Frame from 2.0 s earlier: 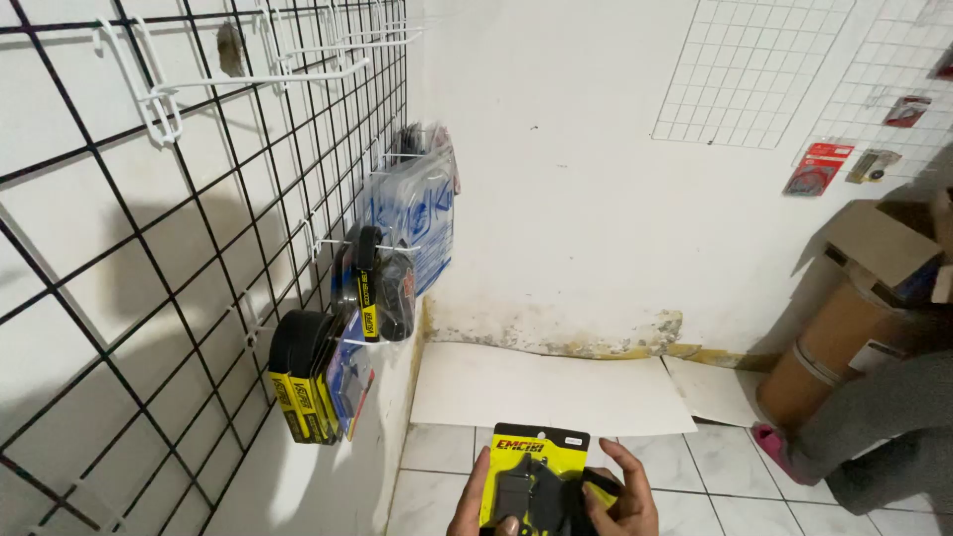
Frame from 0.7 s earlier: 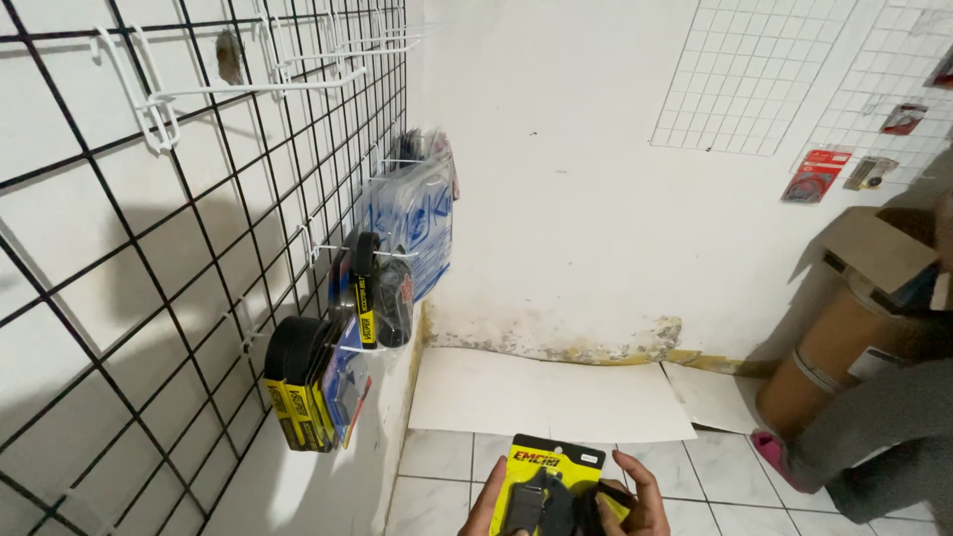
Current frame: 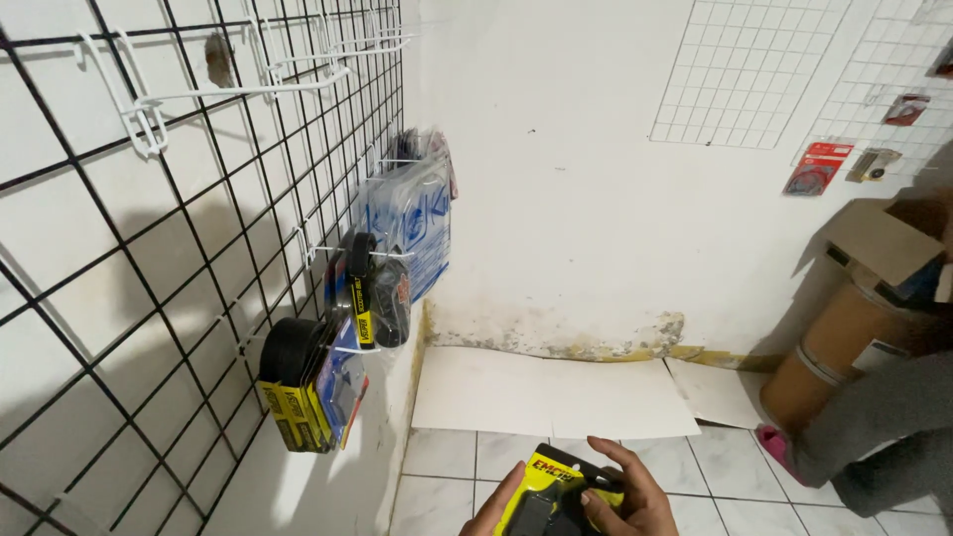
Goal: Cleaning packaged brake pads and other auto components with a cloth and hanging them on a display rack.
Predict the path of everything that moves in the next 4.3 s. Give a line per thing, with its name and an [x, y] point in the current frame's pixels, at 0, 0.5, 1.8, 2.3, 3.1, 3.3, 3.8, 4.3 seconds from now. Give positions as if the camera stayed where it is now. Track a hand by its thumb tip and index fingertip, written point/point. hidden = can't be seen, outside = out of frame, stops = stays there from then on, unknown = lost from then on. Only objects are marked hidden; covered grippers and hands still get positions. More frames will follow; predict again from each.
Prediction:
yellow and black brake pad package: [554, 506] [551, 509] [526, 467] [518, 486] [528, 500] [526, 501] [534, 519] [540, 516]
yellow and dark gray cloth: [599, 500] [596, 512] [540, 532] outside outside outside [578, 533] [584, 528]
left hand: [526, 527]/[525, 469] [526, 534]/[522, 471] [512, 493]/[465, 430] [495, 513]/[461, 437] [510, 530]/[468, 462] [506, 524]/[463, 458] outside/[468, 479] [504, 530]/[478, 482]
right hand: [587, 501]/[590, 444] [584, 511]/[586, 432] [571, 506]/[572, 462] outside/[562, 471] [573, 495]/[574, 458] [565, 511]/[572, 449] [585, 508]/[580, 474] [595, 482]/[591, 468]

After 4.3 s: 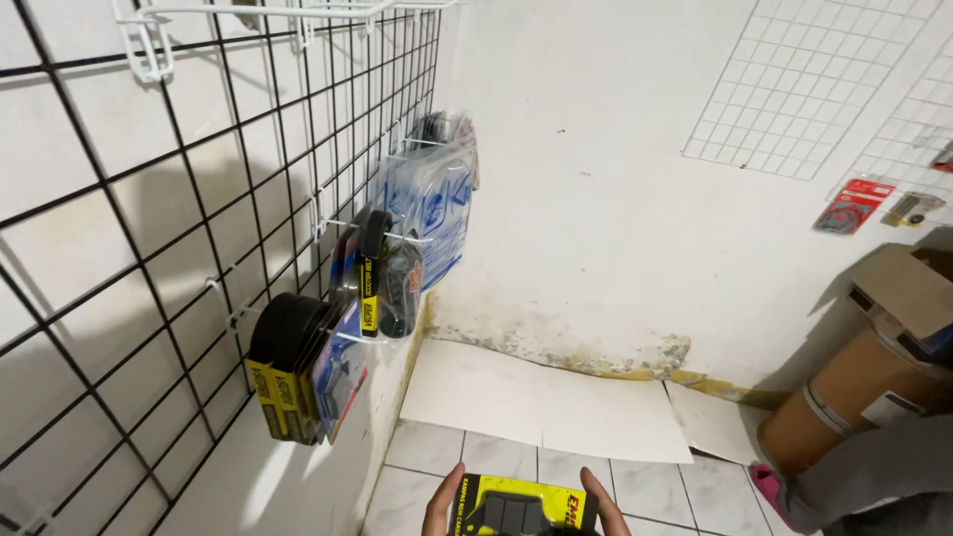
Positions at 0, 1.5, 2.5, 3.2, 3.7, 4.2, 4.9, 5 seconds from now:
yellow and black brake pad package: [524, 515] [495, 497] stops
yellow and dark gray cloth: [566, 532] outside outside [518, 532] [513, 535] [512, 534] outside outside
left hand: [488, 526]/[467, 474] outside/[428, 453] outside/[456, 469] outside/[461, 490] outside/[455, 486] outside/[460, 499] outside/[456, 501] outside/[459, 499]
right hand: [583, 487]/[579, 473] outside/[531, 486] [522, 534]/[544, 463] [506, 528]/[547, 443] [512, 532]/[543, 440] [507, 523]/[539, 443] [503, 527]/[523, 442] [511, 527]/[529, 441]

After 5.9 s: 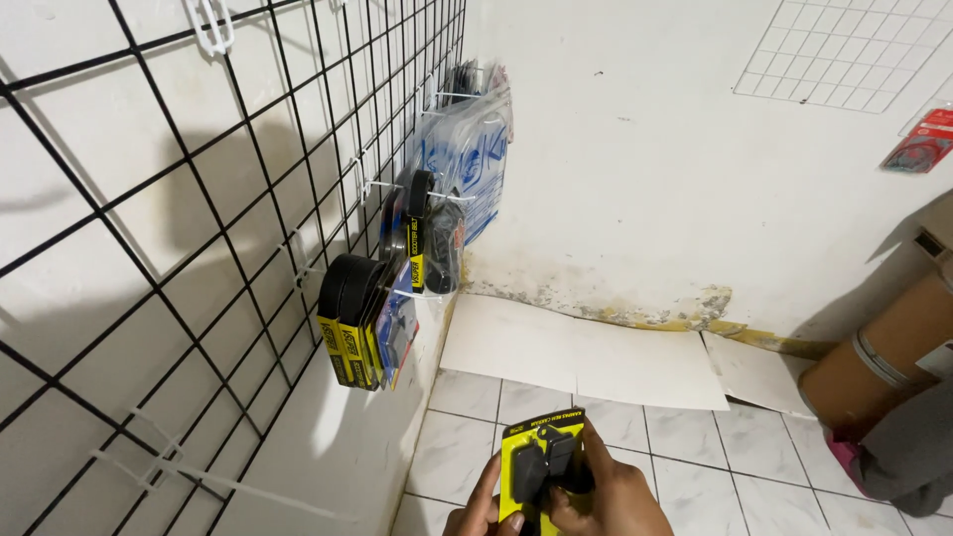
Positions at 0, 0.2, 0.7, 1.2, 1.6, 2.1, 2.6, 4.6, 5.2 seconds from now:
yellow and black brake pad package: [541, 466] [539, 469] [534, 471] [539, 474] [541, 473] [543, 474] [546, 483] [540, 499] [506, 462]
yellow and dark gray cloth: [566, 499] [564, 505] [567, 519] [569, 520] [562, 514] [556, 510] [567, 509] [572, 519] [548, 487]
left hand: [513, 519]/[494, 457] [509, 520]/[491, 453] [506, 522]/[486, 445] [507, 528]/[491, 448] [514, 526]/[491, 458] [528, 521]/[500, 464] [520, 519]/[513, 473] [508, 533]/[525, 492] [499, 495]/[508, 467]
right hand: [561, 498]/[573, 424] [556, 505]/[582, 426] [570, 514]/[570, 438] [568, 514]/[584, 432] [554, 505]/[580, 426] [558, 494]/[581, 432] [576, 478]/[589, 426] [579, 497]/[580, 431] [572, 467]/[580, 411]

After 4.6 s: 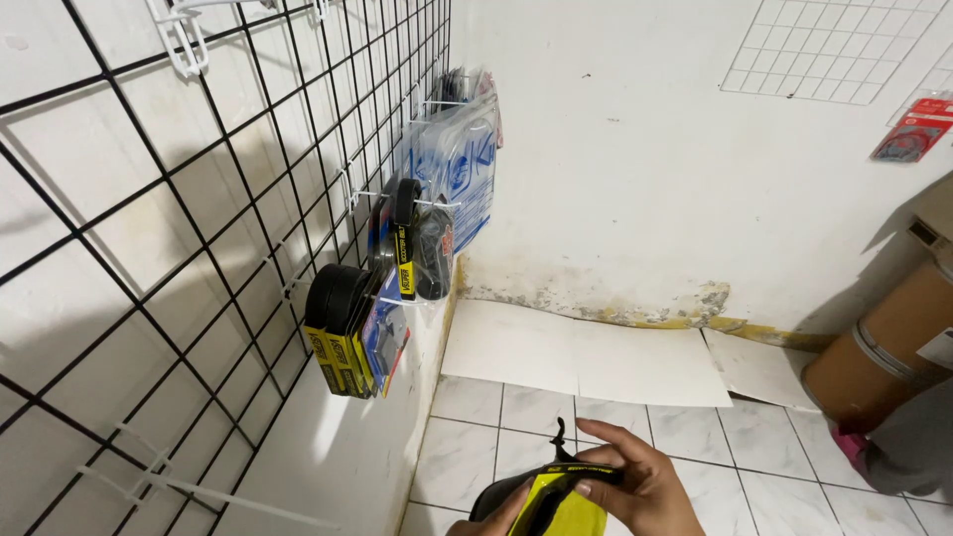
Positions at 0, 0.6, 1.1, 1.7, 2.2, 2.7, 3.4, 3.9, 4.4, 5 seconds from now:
yellow and black brake pad package: [542, 494] [507, 458] [516, 472] [515, 466] [527, 481] [514, 495] [507, 464] [508, 491] [517, 435] [532, 453]
yellow and dark gray cloth: [573, 512] [549, 481] [611, 458] [563, 462] [575, 472] [578, 479] [567, 475] [573, 472] [555, 469] [582, 455]
left hand: [512, 530]/[528, 488] [500, 492]/[509, 463] [506, 498]/[515, 464] [516, 493]/[522, 457] [527, 510]/[535, 471] [527, 512]/[533, 473] [505, 490]/[510, 450] [527, 511]/[534, 469] [509, 473]/[502, 436] [526, 482]/[527, 431]
right hand: [579, 490]/[578, 424] [572, 461]/[578, 405] [662, 440]/[662, 415] [554, 494]/[555, 423] [575, 463]/[568, 459] [576, 468]/[570, 471] [574, 469]/[568, 458] [571, 455]/[568, 456] [557, 477]/[558, 445] [596, 442]/[575, 437]

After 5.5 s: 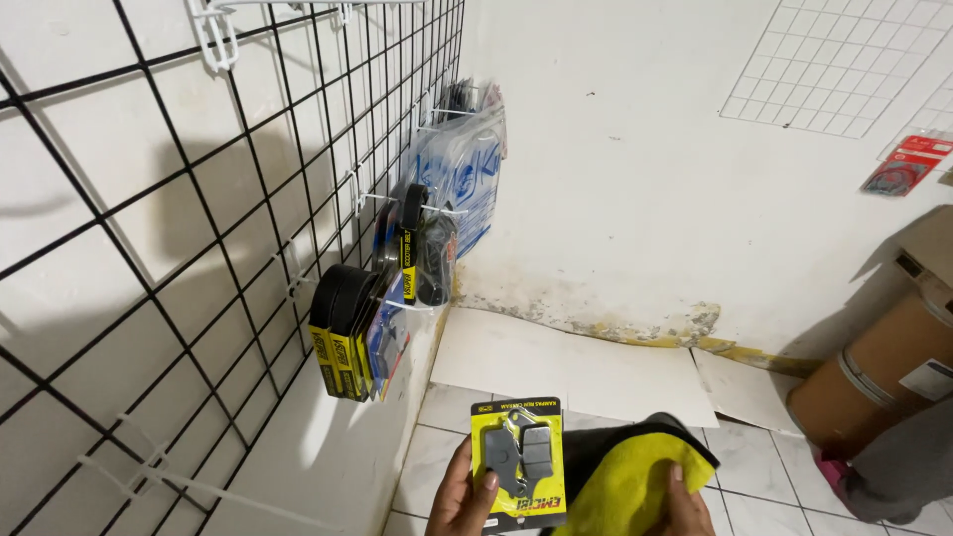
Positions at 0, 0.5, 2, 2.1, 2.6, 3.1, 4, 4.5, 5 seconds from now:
yellow and black brake pad package: [518, 463] [518, 466] [542, 492] [543, 491] [544, 493] [544, 492] [543, 494] [532, 487] [546, 497]
yellow and dark gray cloth: [628, 479] hidden [586, 460] [589, 457] [587, 456] [588, 453] [593, 451] [572, 462] [589, 458]
left hand: [494, 481]/[492, 431] [504, 489]/[496, 437] [549, 518]/[519, 458] [545, 514]/[516, 450] [541, 516]/[514, 453] [543, 518]/[516, 454] [545, 521]/[517, 454] [541, 514]/[507, 444] [553, 530]/[520, 457]

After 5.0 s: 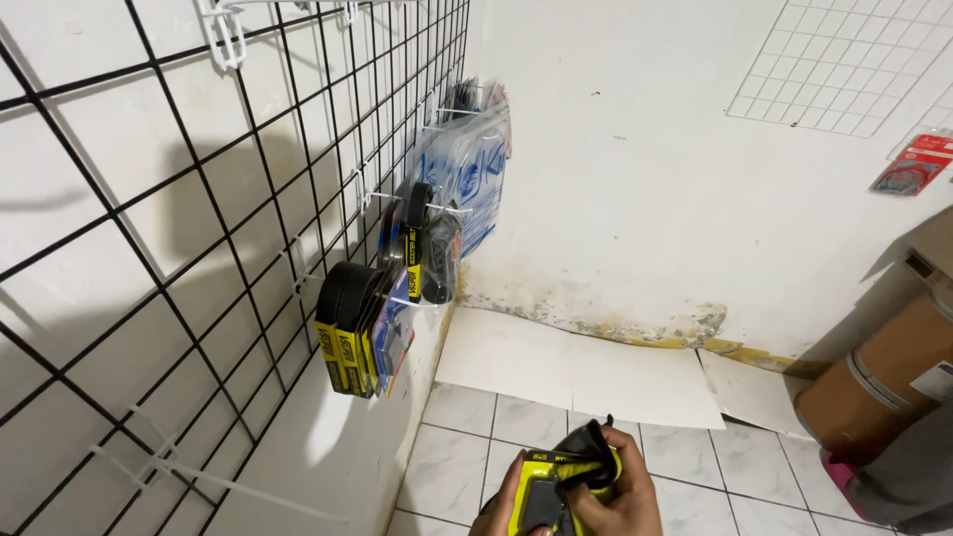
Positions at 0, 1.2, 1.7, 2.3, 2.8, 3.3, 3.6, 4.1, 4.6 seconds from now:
yellow and black brake pad package: [546, 499] [532, 461] [530, 424] [532, 415] [534, 393] [522, 398] [530, 415] [540, 474] [544, 509]
yellow and dark gray cloth: [590, 460] [556, 471] [552, 465] [555, 471] [547, 475] [537, 478] [550, 485] [578, 516] [562, 461]
left hand: [553, 532]/[520, 458] [517, 476]/[530, 405] [516, 443]/[501, 385] [521, 429]/[502, 369] [527, 411]/[500, 355] [518, 417]/[488, 366] [522, 450]/[514, 416] [526, 461]/[534, 472] [527, 513]/[539, 495]
right hand: [577, 490]/[589, 437] [565, 426]/[562, 409] [572, 422]/[565, 401] [579, 403]/[567, 391] [573, 413]/[568, 386] [558, 429]/[553, 406] [575, 431]/[566, 415] [564, 457]/[565, 440] [552, 479]/[549, 467]

